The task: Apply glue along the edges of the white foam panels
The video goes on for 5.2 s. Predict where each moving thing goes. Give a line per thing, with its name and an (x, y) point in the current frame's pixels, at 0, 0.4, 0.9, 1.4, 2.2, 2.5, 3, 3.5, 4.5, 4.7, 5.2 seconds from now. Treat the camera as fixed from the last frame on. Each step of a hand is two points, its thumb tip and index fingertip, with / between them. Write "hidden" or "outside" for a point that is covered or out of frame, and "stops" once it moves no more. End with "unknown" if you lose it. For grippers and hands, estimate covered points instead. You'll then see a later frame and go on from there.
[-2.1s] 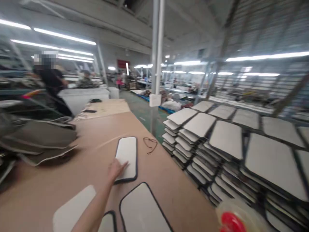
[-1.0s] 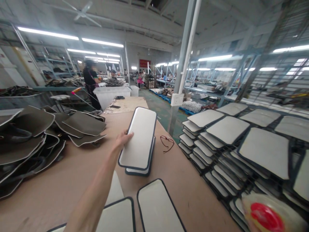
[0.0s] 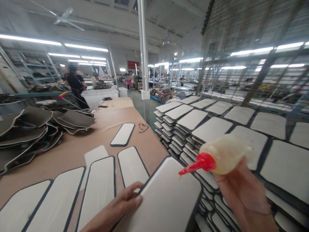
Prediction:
white foam panel with dark trim: (162, 209) (145, 189) (125, 173) (116, 181) (121, 189) (116, 195) (116, 187) (82, 209) outside outside outside
glue bottle with red nozzle: (222, 155) (202, 159) (168, 157) (165, 152) (155, 179) (156, 165) (148, 192) (166, 128) (149, 140) (156, 142) (157, 144)
left hand: (145, 198)/(149, 195) (129, 177)/(133, 170) (108, 163)/(113, 157) (102, 171)/(109, 160) (109, 171)/(114, 163) (108, 171)/(116, 163) (106, 170)/(113, 161) (90, 178)/(109, 166) (78, 196)/(107, 186) (74, 198)/(104, 186) (74, 190)/(100, 181)
right hand: (243, 154)/(230, 144) (207, 160)/(212, 149) (170, 154)/(175, 150) (165, 158)/(170, 149) (158, 176)/(165, 162) (155, 175)/(164, 157) (157, 187)/(162, 165) (171, 132)/(172, 119) (154, 136)/(143, 121) (159, 137)/(148, 123) (162, 138)/(155, 130)

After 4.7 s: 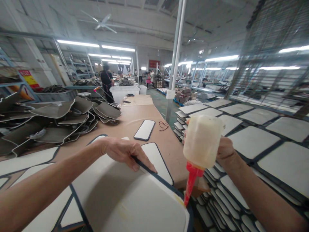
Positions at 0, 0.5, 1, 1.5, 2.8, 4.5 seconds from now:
white foam panel with dark trim: (127, 205) (120, 201) (116, 191) (116, 187) (115, 186) (126, 175)
glue bottle with red nozzle: (202, 143) (204, 145) (214, 143) (223, 135) (212, 151) (217, 157)
left hand: (141, 177)/(159, 173) (138, 170)/(153, 168) (130, 162)/(145, 160) (126, 162)/(142, 155) (124, 160)/(136, 154) (124, 155)/(133, 145)
right hand: (210, 139)/(190, 123) (214, 141)/(200, 131) (221, 141)/(220, 126) (230, 139)/(228, 129) (218, 152)/(220, 136) (219, 160)/(223, 147)

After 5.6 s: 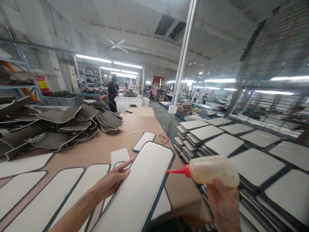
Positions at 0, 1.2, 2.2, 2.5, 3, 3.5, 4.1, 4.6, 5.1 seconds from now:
white foam panel with dark trim: (138, 188) (137, 190) (142, 178) (143, 178) (141, 170) (144, 165) (145, 164) (147, 161) hidden
glue bottle with red nozzle: (211, 171) (204, 179) (210, 183) (208, 180) (213, 186) (222, 193) (220, 191) (220, 202) hidden
left hand: (133, 172)/(134, 160) (133, 163)/(134, 155) (138, 152)/(139, 144) (139, 151)/(139, 144) (136, 149)/(135, 143) (134, 150)/(130, 144) (132, 148)/(128, 144) (131, 152)/(128, 147) unknown
right hand: (215, 173)/(219, 163) (207, 181)/(209, 166) (214, 186)/(214, 169) (212, 183)/(213, 166) (216, 190)/(216, 173) (223, 196)/(234, 181) (218, 198)/(226, 194) (213, 209)/(226, 205) unknown

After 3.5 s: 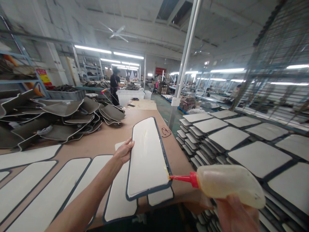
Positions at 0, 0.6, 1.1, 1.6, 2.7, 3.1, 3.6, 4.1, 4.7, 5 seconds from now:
white foam panel with dark trim: (147, 157) (148, 155) (150, 153) hidden (152, 157) (150, 152) (154, 148) (159, 143) (154, 154) (146, 162)
glue bottle with red nozzle: (226, 184) (224, 182) (222, 192) hidden (214, 164) (217, 170) (208, 163) (185, 162) (189, 166) (190, 170)
right hand: (227, 186)/(239, 172) (222, 188)/(230, 185) (215, 198)/(228, 194) unknown

